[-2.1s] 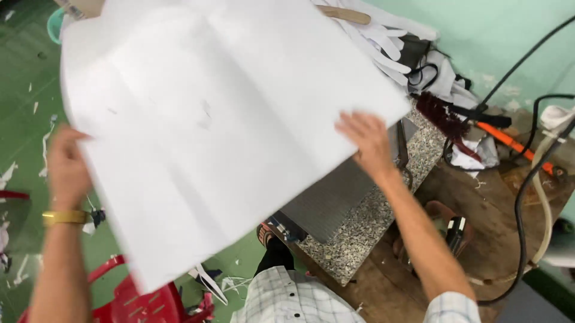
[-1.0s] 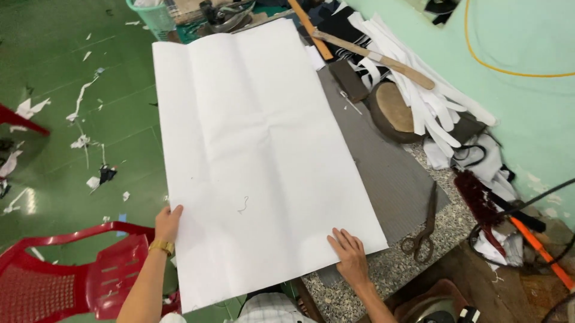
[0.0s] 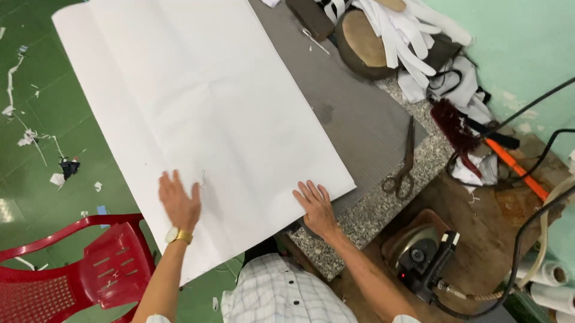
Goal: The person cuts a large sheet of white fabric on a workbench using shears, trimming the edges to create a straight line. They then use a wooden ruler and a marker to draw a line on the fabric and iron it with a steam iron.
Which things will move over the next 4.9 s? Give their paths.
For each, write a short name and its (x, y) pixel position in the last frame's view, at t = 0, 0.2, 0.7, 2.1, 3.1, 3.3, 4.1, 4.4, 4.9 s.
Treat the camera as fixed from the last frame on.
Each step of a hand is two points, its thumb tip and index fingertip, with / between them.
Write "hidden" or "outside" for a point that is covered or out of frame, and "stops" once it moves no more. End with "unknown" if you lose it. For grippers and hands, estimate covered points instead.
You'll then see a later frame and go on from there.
large white fabric sheet: (205, 112) (220, 111) stops
large metal shears: (405, 166) (405, 166) (405, 166) (405, 154) (370, 234) (365, 229) (370, 205) stops
left hand: (196, 183)/(176, 171) (257, 174)/(246, 155) (280, 174)/(271, 153) stops
right hand: (311, 206)/(294, 191) (305, 209)/(291, 192) (305, 190)/(310, 172) (390, 181)/(402, 170) (374, 256)/(371, 255) (369, 252)/(372, 248) (373, 220)/(378, 216) (371, 224)/(374, 217) (371, 223)/(375, 219)

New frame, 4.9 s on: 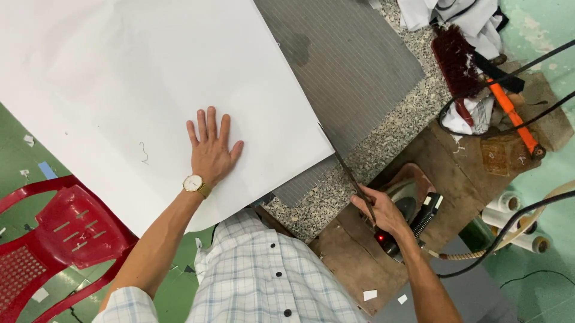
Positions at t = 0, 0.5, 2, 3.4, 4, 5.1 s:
large metal shears: (350, 178) (350, 176) (346, 163) (333, 141) (337, 146) (327, 130)
left hand: (242, 142)/(227, 117) (242, 142)/(227, 116) (243, 142)/(228, 117) (241, 138)/(227, 115) (242, 121)/(222, 83) (242, 122)/(222, 84)
right hand: (352, 198)/(356, 187) (347, 197)/(348, 184) (344, 179)/(347, 171) (333, 160)/(335, 154) (340, 169)/(343, 161) (323, 147)/(334, 144)

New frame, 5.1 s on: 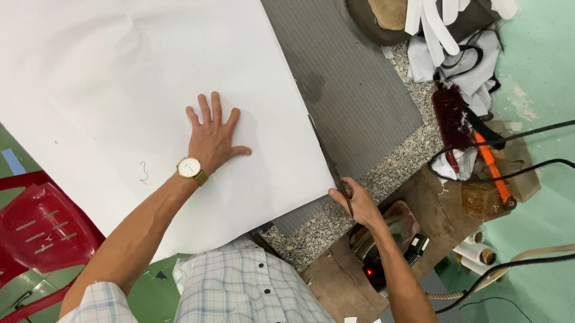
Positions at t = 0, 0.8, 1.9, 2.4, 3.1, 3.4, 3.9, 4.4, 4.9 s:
large metal shears: (332, 170) (325, 155) (324, 148) (323, 149) (313, 127) (315, 126) (310, 121) (306, 111) (310, 115)
left hand: (250, 154)/(234, 113) (249, 154)/(234, 114) (249, 152)/(234, 114) (243, 131)/(230, 97) (241, 126)/(227, 84) stops
right hand: (328, 188)/(336, 182) (324, 174)/(332, 168) (322, 168)/(329, 164) (325, 169)/(333, 162) (310, 152)/(318, 144) (311, 150)/(323, 147) (305, 144)/(315, 142) (301, 134)/(308, 138) (306, 139)/(315, 138)

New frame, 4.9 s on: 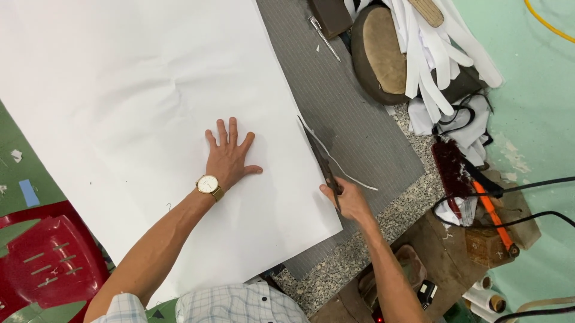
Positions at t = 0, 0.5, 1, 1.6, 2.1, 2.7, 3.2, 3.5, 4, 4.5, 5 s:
large metal shears: (323, 164) (316, 151) (315, 147) (315, 147) (310, 135) (311, 132) (303, 114) (304, 114) (295, 99) (354, 148) (379, 168)
left hand: (262, 172)/(250, 136) (262, 171)/(250, 136) (262, 171)/(250, 136) (263, 172)/(250, 135) (261, 171)/(250, 135) (261, 171)/(250, 135) (261, 171)/(249, 136) (261, 171)/(249, 136) (260, 171)/(249, 135) (260, 171)/(248, 137) (63, 159)/(36, 172)
right hand: (320, 187)/(327, 185) (309, 172)/(318, 173) (313, 168)/(316, 172) (312, 169)/(319, 169) (306, 153)/(309, 154) (306, 151)/(312, 152) (297, 134)/(303, 139) (300, 133)/(307, 138) (291, 120)/(295, 125) (352, 169)/(357, 164) (378, 197)/(391, 187)

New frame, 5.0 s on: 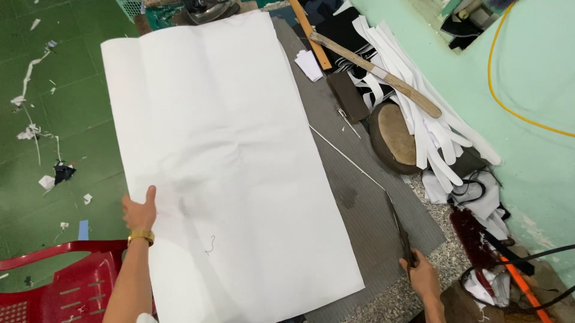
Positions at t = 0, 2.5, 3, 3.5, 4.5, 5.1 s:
large white fabric sheet: (229, 166) (265, 126) (261, 88) (256, 48) (319, 51) (247, 87)
large metal shears: (402, 233) (412, 242) stops
right hand: (401, 257)/(413, 250) (360, 199)/(356, 201) (377, 82)/(408, 63) (503, 72)/(421, 46) (273, 85)/(263, 87) (379, 297)/(358, 257)

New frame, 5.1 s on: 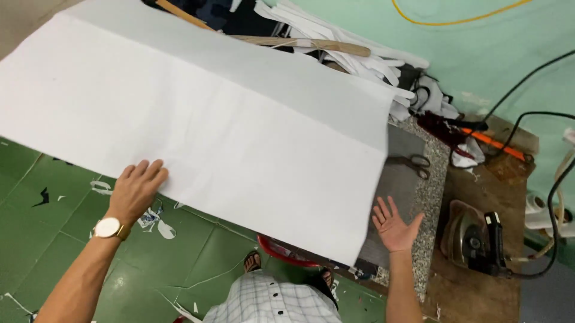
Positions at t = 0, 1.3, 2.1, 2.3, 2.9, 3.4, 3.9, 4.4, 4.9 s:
large white fabric sheet: (211, 121) (254, 169) (270, 178) (290, 178) stops
large metal shears: (406, 162) (406, 162) (406, 162) (406, 162) (400, 162) (423, 231) (428, 240) (441, 259) (431, 247)
left hand: (154, 176)/(164, 175) (216, 317)/(209, 314) (330, 218)/(314, 200) (333, 218)/(316, 202) (332, 217)/(315, 201) (381, 210)/(372, 190) (375, 213)/(372, 196) (378, 224)/(371, 196) (377, 225)/(370, 194)
right hand: (427, 212)/(389, 197) (369, 231)/(374, 247) (391, 211)/(391, 207) (409, 186)/(409, 179) (421, 182)/(415, 167) (442, 253)/(431, 240) (440, 261)/(433, 253) (464, 283)/(450, 273) (445, 271)/(438, 259)

